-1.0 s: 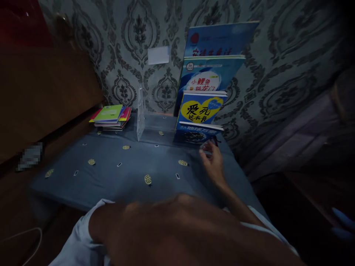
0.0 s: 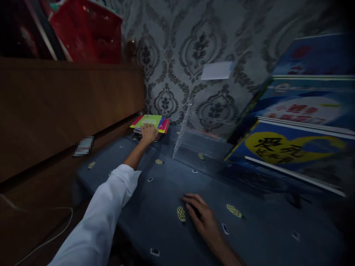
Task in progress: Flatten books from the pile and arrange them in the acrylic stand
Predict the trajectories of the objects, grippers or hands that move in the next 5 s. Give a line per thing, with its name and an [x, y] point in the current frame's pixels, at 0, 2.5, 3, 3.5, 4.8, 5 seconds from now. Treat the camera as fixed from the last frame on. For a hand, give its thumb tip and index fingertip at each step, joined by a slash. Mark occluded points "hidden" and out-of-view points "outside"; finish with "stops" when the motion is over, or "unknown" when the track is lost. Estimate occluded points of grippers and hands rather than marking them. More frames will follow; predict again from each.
lime green paperback with a girl on the front cover: [149, 121] [147, 152] [153, 156] [148, 162] [209, 233] [221, 242]
thin royal blue book: [163, 122] [148, 127] [152, 129] [152, 125] stops
left hand: [157, 130]/[152, 126] [146, 140]/[143, 135] [148, 150]/[148, 149] [145, 147]/[148, 145] [184, 197]/[188, 188] [191, 202]/[196, 192]

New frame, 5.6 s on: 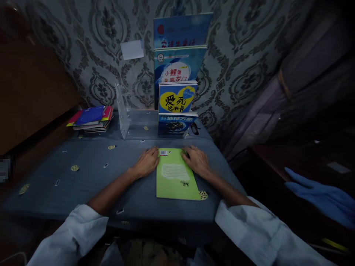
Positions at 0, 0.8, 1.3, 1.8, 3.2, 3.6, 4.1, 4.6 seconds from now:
left hand: [158, 158]/[161, 153] [161, 156]/[165, 152] [169, 157]/[172, 152] [184, 158]/[189, 152] [177, 156]/[180, 152] [169, 155]/[172, 152] [180, 157]/[183, 150] [183, 158]/[185, 151]

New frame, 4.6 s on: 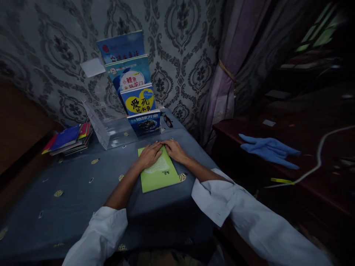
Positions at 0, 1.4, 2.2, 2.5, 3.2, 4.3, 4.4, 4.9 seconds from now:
lime green paperback with a girl on the front cover: [157, 167] [156, 166] [154, 158] stops
left hand: [161, 152]/[163, 145] [169, 174]/[173, 163] [165, 159]/[169, 153] [161, 146]/[163, 141] [170, 168]/[175, 162] [167, 161]/[173, 157] [166, 158]/[171, 153] [161, 145]/[164, 141]
right hand: [166, 146]/[158, 143] [172, 187]/[166, 162] [169, 172]/[164, 157] [169, 172]/[164, 159] [168, 170]/[166, 152] [170, 171]/[166, 154] [170, 171]/[166, 155] [169, 171]/[164, 159]

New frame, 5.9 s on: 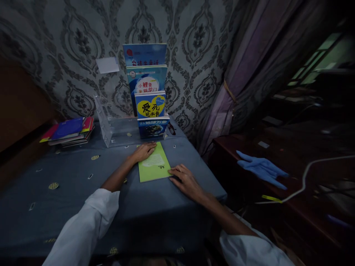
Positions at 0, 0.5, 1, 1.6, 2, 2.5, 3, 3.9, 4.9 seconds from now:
lime green paperback with a girl on the front cover: [154, 161] [153, 161] [153, 161] [152, 161] [152, 161] [153, 161] [155, 160] [154, 162] [154, 174]
left hand: [154, 149]/[157, 146] [144, 150]/[146, 147] [139, 159]/[143, 155] [137, 189]/[144, 181] [138, 192]/[145, 183] [143, 191]/[150, 181] [170, 183]/[175, 176] [160, 151]/[162, 146] [147, 157]/[149, 152]
right hand: [170, 178]/[165, 173] [169, 176]/[163, 174] [154, 181]/[148, 178] [146, 187]/[140, 183] [149, 189]/[142, 183] [172, 184]/[166, 177] [175, 185]/[168, 171] [174, 184]/[168, 174] [167, 201]/[165, 182]

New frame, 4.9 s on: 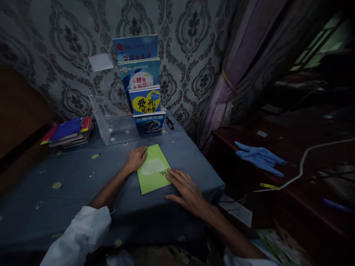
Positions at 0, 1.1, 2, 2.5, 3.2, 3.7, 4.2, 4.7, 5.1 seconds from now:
lime green paperback with a girl on the front cover: [153, 168] [146, 173] [153, 158] stops
left hand: [146, 153]/[148, 148] [147, 151]/[157, 156] [141, 153]/[141, 149] [139, 151]/[141, 146] [151, 147]/[155, 142] [159, 145]/[164, 141] [159, 145]/[164, 141] [160, 149]/[165, 145] [162, 157]/[168, 152]
right hand: [167, 194]/[163, 175] [164, 162]/[162, 159] [165, 155]/[164, 154] [161, 152]/[158, 148] [161, 150]/[158, 146] [162, 149]/[159, 148] [162, 148]/[157, 145] [161, 171]/[158, 155] [164, 176]/[161, 158]

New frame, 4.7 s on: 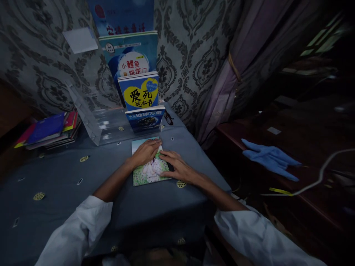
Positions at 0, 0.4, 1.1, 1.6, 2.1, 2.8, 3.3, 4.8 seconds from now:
left hand: [158, 149]/[163, 144] [161, 158]/[166, 153] [168, 179]/[174, 172] [167, 178]/[173, 171] [159, 161]/[165, 154] [144, 145]/[148, 140] [146, 160]/[152, 152] [133, 183]/[140, 173]

